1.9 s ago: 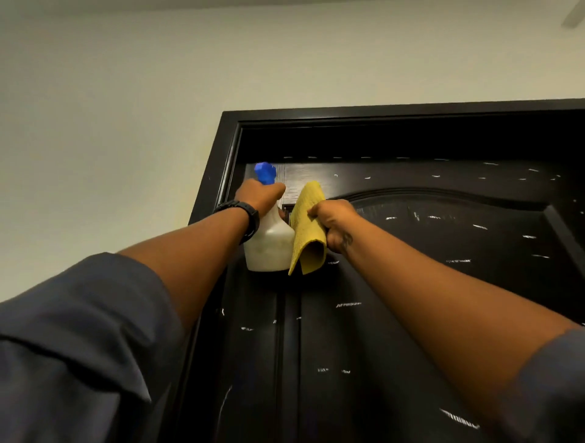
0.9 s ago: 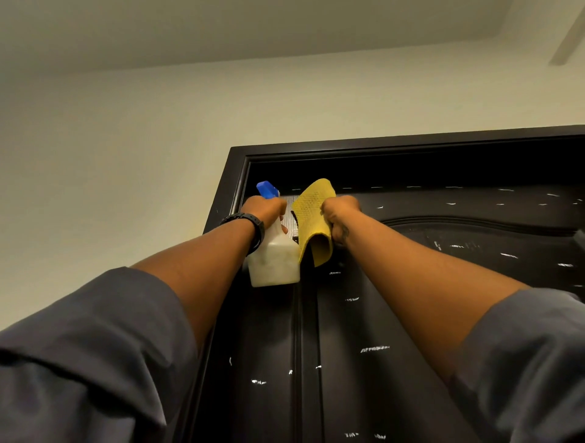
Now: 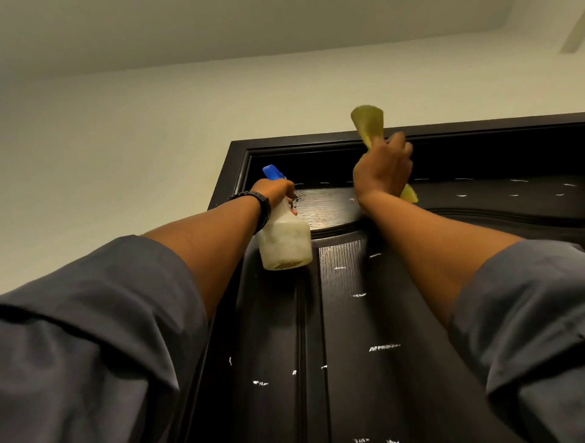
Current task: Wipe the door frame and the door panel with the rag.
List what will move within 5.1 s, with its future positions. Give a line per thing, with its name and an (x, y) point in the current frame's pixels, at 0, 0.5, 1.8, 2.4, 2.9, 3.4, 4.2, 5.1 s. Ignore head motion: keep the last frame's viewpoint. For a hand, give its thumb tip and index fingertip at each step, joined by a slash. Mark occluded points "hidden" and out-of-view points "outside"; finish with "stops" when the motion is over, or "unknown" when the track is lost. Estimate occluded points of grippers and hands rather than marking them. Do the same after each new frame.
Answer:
white spray bottle with blue nozzle: (282, 228) (275, 232) (305, 237) (426, 224) (497, 227) (501, 232) outside outside
yellow rag: (379, 146) (355, 202) (347, 189) (463, 178) (563, 173) outside outside outside
left hand: (292, 198)/(286, 193) (286, 203)/(281, 198) (315, 207)/(312, 203) (439, 192)/(432, 192) (509, 197)/(506, 196) (513, 201)/(509, 200) outside outside
right hand: (377, 157)/(378, 149) (332, 199)/(344, 182) (325, 201)/(320, 181) (448, 189)/(442, 171) (549, 185)/(542, 167) outside outside outside

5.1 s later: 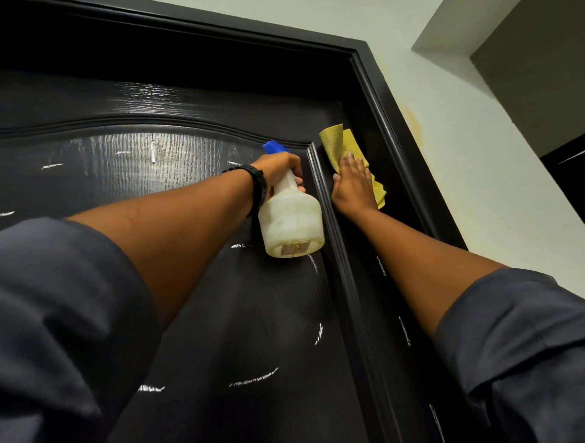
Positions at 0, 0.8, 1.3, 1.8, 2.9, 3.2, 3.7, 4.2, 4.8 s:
white spray bottle with blue nozzle: (289, 212) (250, 215) (219, 217) (68, 209) outside outside outside outside outside
yellow rag: (351, 164) (341, 170) (306, 174) (218, 161) outside outside outside outside outside
left hand: (297, 176)/(296, 175) (263, 179)/(264, 177) (232, 181)/(234, 179) (87, 170)/(83, 164) outside outside outside outside outside
right hand: (338, 174)/(346, 154) (320, 171)/(331, 155) (281, 172)/(295, 155) (183, 156)/(205, 138) outside outside outside outside outside

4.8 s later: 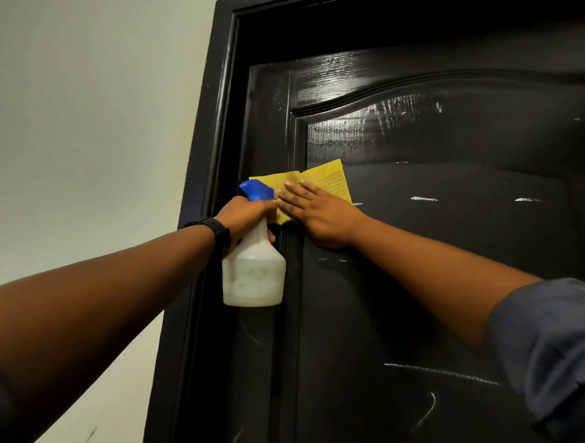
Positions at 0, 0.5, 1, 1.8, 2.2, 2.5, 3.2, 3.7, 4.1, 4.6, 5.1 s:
white spray bottle with blue nozzle: (254, 258) (321, 258) (384, 255) (439, 255) (450, 255) (480, 267) outside outside (519, 273) (302, 258) (218, 248)
yellow rag: (303, 189) (398, 160) outside outside outside outside outside outside outside (412, 213) (282, 206)
left hand: (274, 218)/(271, 218) (344, 219)/(337, 220) (409, 212)/(402, 212) (464, 212)/(458, 213) (475, 215)/(468, 215) (508, 226)/(502, 225) outside outside (552, 230)/(538, 231) (321, 221)/(320, 221) (241, 202)/(240, 206)
right hand: (300, 216)/(280, 198) (389, 186)/(380, 161) outside outside outside outside outside outside outside (376, 214)/(394, 193) (242, 218)/(253, 191)

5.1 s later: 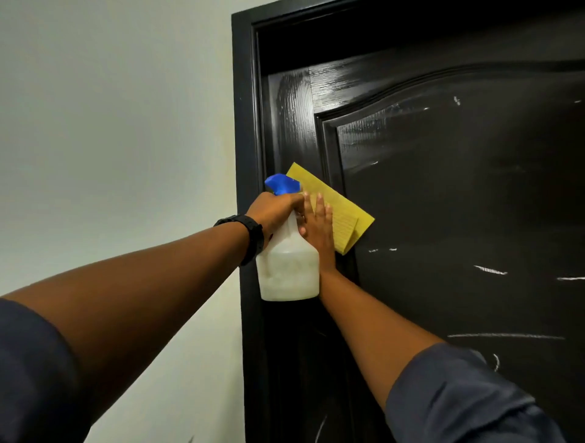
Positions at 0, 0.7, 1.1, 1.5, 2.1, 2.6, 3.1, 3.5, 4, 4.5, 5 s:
white spray bottle with blue nozzle: (287, 252) (297, 333) (318, 345) (314, 339) (304, 328) (290, 325) (300, 332) (392, 340) (485, 331) (533, 323) (567, 326)
yellow rag: (327, 206) (339, 311) (349, 265) (412, 238) (379, 218) (312, 203) (349, 251) (501, 274) outside outside outside
left hand: (306, 206)/(301, 211) (313, 277)/(307, 278) (328, 286)/(325, 286) (324, 285)/(322, 284) (310, 273)/(307, 276) (298, 271)/(295, 276) (313, 276)/(308, 281) (399, 283)/(394, 284) (492, 276)/(483, 279) (538, 265)/(533, 269) (571, 269)/(568, 273)
right hand: (291, 222)/(296, 195) (327, 352)/(302, 328) (367, 282)/(344, 261) (438, 258)/(421, 237) (355, 231)/(360, 200) (284, 223)/(279, 194) (344, 282)/(327, 267) (513, 302)/(479, 277) outside outside outside

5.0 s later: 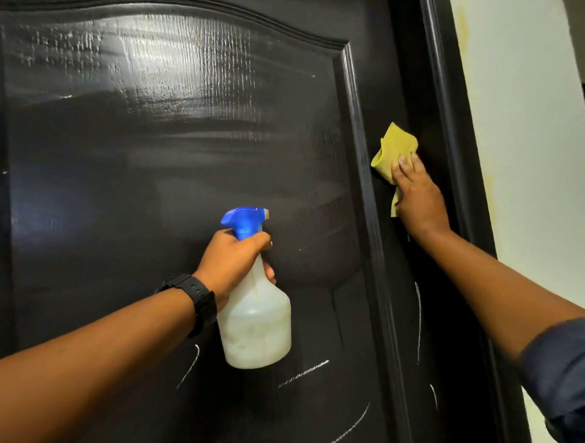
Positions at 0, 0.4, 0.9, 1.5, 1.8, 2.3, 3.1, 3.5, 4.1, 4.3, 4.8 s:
white spray bottle with blue nozzle: (253, 304) (260, 308) (251, 310) (277, 329) (267, 300) (240, 198) (122, 152) (178, 102) outside outside outside
yellow rag: (397, 163) (409, 231) (302, 256) (334, 264) (381, 208) (385, 72) (327, 66) (324, 67) (189, 51) (75, 50) (56, 166)
left hand: (268, 244)/(266, 249) (275, 246)/(274, 249) (270, 246)/(265, 255) (291, 264)/(289, 266) (279, 238)/(277, 242) (250, 141)/(249, 143) (129, 101)/(129, 102) (185, 54)/(181, 54) (8, 53)/(4, 47) outside outside
right hand: (410, 194)/(399, 166) (407, 267)/(406, 241) (290, 283)/(285, 255) (348, 282)/(329, 268) (403, 223)/(398, 207) (410, 57)/(416, 63) (302, 68)/(320, 51) (298, 66)/(318, 51) (154, 59)/(173, 27) (40, 67)/(42, 16) outside/(10, 156)

